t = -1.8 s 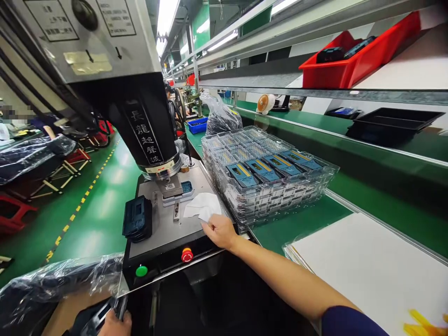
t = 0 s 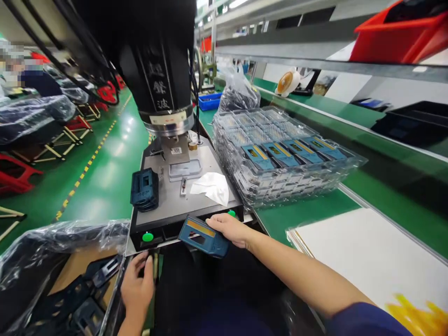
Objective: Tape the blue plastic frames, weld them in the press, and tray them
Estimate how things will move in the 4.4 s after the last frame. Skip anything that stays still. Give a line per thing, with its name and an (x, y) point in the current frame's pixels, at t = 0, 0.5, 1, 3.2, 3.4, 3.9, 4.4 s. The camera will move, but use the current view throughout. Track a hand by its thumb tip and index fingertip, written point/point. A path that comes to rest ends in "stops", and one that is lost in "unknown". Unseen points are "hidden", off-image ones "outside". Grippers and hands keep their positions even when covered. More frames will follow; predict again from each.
blue plastic frame: (203, 237) (212, 270) (204, 266) (241, 135) (237, 136) stops
left hand: (148, 258)/(144, 253) (201, 252)/(198, 253) (200, 252)/(186, 242) unknown
right hand: (204, 220)/(213, 230) (211, 259)/(212, 258) (209, 251)/(203, 254) (233, 136)/(245, 134) (220, 142)/(225, 139) (153, 204)/(149, 196) (160, 209)/(161, 204)

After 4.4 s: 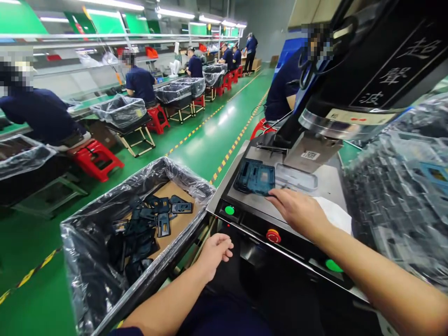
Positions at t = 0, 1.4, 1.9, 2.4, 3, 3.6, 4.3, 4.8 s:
blue plastic frame: (258, 177) hidden hidden (271, 285) (269, 267) (280, 274) (277, 272) (281, 261)
yellow tape strip: hidden hidden hidden outside (288, 282) (274, 282) (267, 275) (276, 265)

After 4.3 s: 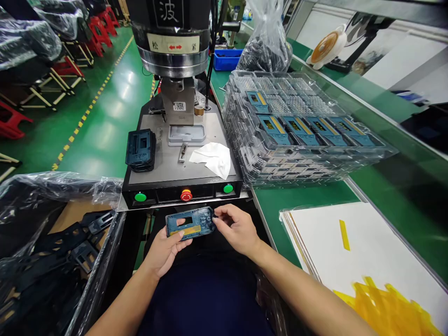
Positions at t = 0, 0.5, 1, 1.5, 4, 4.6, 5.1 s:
blue plastic frame: (190, 223) (191, 212) (190, 136) (187, 131) stops
yellow tape strip: (186, 231) (187, 219) (186, 141) (182, 135) hidden (182, 136) (182, 136)
left hand: (184, 229)/(183, 220) (168, 222)/(178, 216) (149, 228)/(160, 222) (141, 229)/(150, 224) (135, 228)/(124, 221) (135, 227)/(123, 221) (136, 233)/(125, 221)
right hand: (216, 219)/(214, 213) (208, 222)/(196, 197) (198, 147)/(200, 130) (194, 137)/(193, 127) unknown

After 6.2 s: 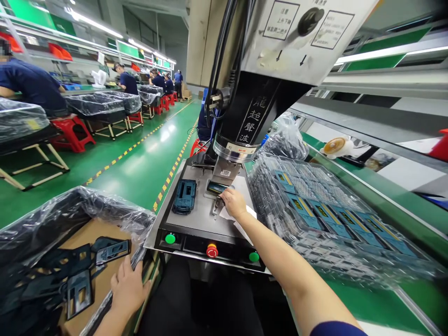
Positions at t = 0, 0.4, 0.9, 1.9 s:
blue plastic frame: (220, 189) (218, 267) (218, 311) (213, 308)
yellow tape strip: (216, 222) (218, 262) (216, 297) (212, 294)
left hand: (144, 278)/(139, 262) (174, 266)/(172, 256) (213, 287)/(206, 285) (203, 275)/(199, 269)
right hand: (221, 194)/(221, 197) (224, 256)/(230, 268) (222, 300)/(219, 299) (221, 288)/(213, 290)

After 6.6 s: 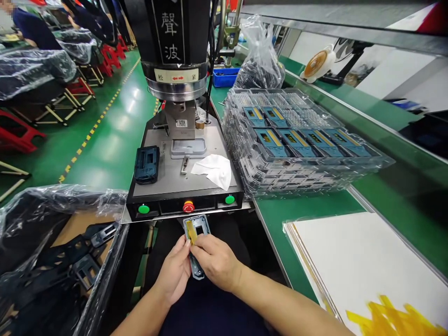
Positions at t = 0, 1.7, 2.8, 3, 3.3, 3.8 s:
blue plastic frame: (199, 245) (188, 144) stops
yellow tape strip: (192, 234) (184, 148) (184, 147) (184, 147) (184, 147) hidden
left hand: (191, 240)/(195, 229) (150, 245)/(155, 236) (163, 227)/(157, 215) (169, 226)/(160, 214) (156, 224)/(149, 214) (128, 238)/(124, 239)
right hand: (196, 252)/(191, 254) (199, 151)/(195, 142) (213, 202)/(217, 211) (225, 201)/(226, 211) (224, 201)/(228, 213) (222, 205)/(228, 217)

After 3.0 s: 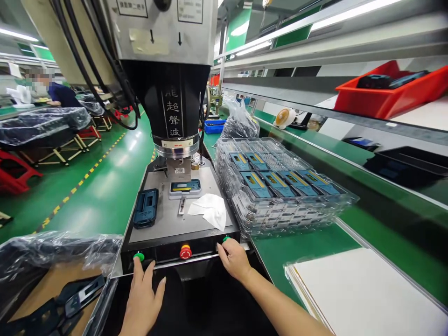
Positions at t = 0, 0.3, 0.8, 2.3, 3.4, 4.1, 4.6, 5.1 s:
blue plastic frame: (186, 186) (186, 186) (186, 186) (182, 187) (193, 263) (196, 307) (190, 303) (183, 299)
yellow tape strip: (181, 189) (181, 189) hidden (179, 191) (192, 256) (193, 296) (185, 295) (180, 288)
left hand: (163, 278)/(154, 263) (149, 276)/(142, 263) (112, 298)/(107, 300) (109, 298)/(110, 302) (132, 282)/(128, 277) (185, 289)/(183, 291) (192, 292)/(171, 267) (166, 279)/(163, 272)
right hand: (220, 243)/(223, 255) (220, 243)/(225, 257) (218, 249)/(226, 263) (186, 189)/(188, 187) (198, 247)/(207, 258) (201, 294)/(200, 293) (197, 289)/(192, 290) (195, 322)/(189, 279)

